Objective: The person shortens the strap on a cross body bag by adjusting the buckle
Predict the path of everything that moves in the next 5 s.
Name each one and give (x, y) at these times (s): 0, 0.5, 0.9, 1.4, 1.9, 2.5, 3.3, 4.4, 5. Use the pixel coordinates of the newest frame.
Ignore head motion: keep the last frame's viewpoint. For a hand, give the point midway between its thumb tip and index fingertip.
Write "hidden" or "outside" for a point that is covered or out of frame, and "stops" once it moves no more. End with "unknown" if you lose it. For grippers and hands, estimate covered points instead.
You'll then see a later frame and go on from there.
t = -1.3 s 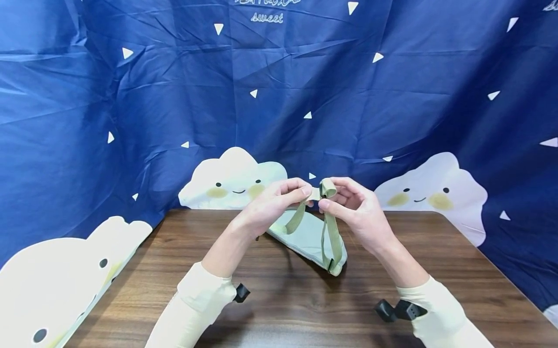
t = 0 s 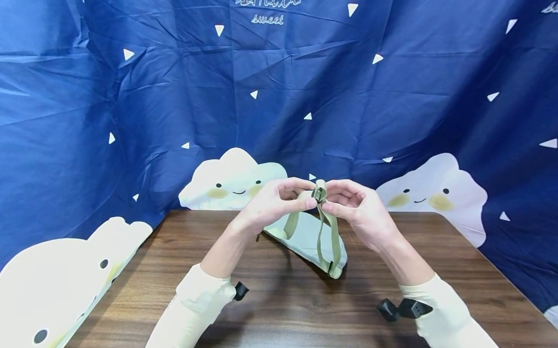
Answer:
left hand: (322, 196) (312, 179) (310, 176) (323, 189) (319, 195) (319, 204) (320, 203) (318, 202) (313, 198)

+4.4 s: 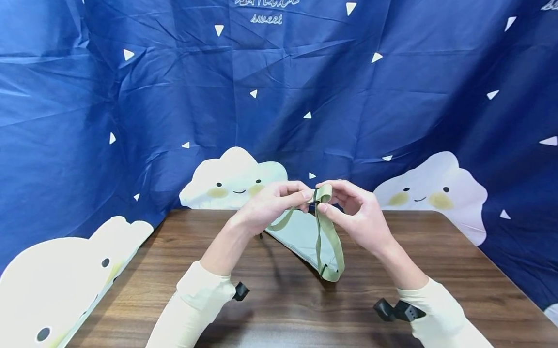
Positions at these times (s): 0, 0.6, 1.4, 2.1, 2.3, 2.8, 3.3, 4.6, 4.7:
left hand: (317, 200) (312, 196) (317, 193) (318, 187) (314, 181) (306, 171) (323, 186) (318, 195) (319, 196)

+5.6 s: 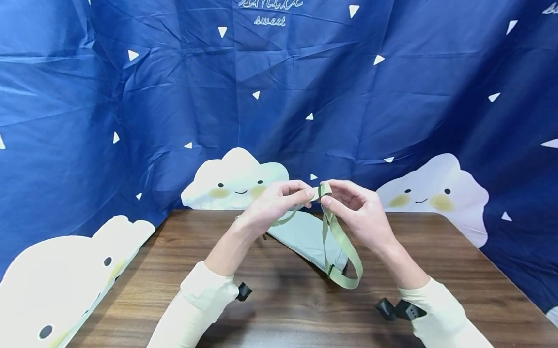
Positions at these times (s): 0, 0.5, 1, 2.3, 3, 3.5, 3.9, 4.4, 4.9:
left hand: (320, 197) (322, 200) (319, 202) (317, 205) (323, 200) (316, 188) (313, 182) (299, 169) (313, 177)
right hand: (330, 193) (329, 196) (330, 195) (328, 202) (331, 196) (329, 198) (330, 203) (328, 213) (326, 197)

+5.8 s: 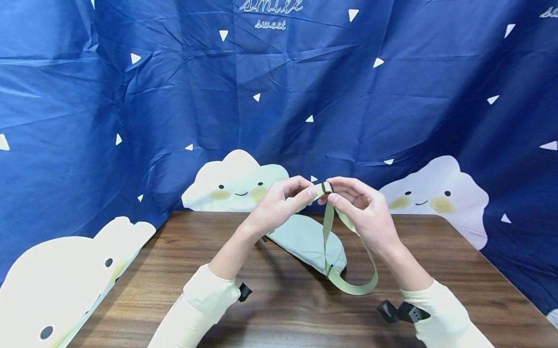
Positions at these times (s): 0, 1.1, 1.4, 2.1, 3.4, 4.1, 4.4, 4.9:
left hand: (323, 195) (318, 200) (319, 199) (317, 202) (318, 203) (306, 196) (299, 192) (314, 194)
right hand: (334, 190) (331, 199) (329, 199) (329, 200) (326, 207) (325, 214) (325, 219) (324, 201)

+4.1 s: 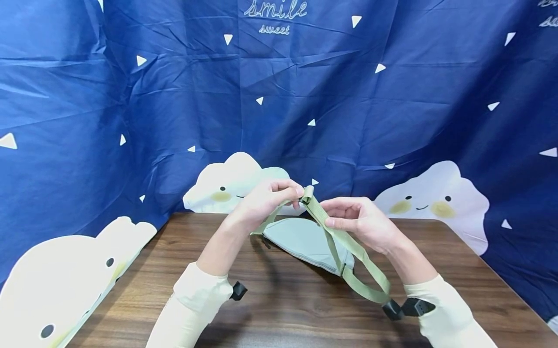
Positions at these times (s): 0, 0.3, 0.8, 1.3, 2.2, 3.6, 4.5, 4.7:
left hand: (309, 198) (301, 194) (316, 197) (321, 204) (319, 211) (316, 210) (317, 207) (322, 209)
right hand: (327, 217) (327, 221) (326, 203) (331, 203) (327, 207) (327, 205) (332, 203) (329, 208)

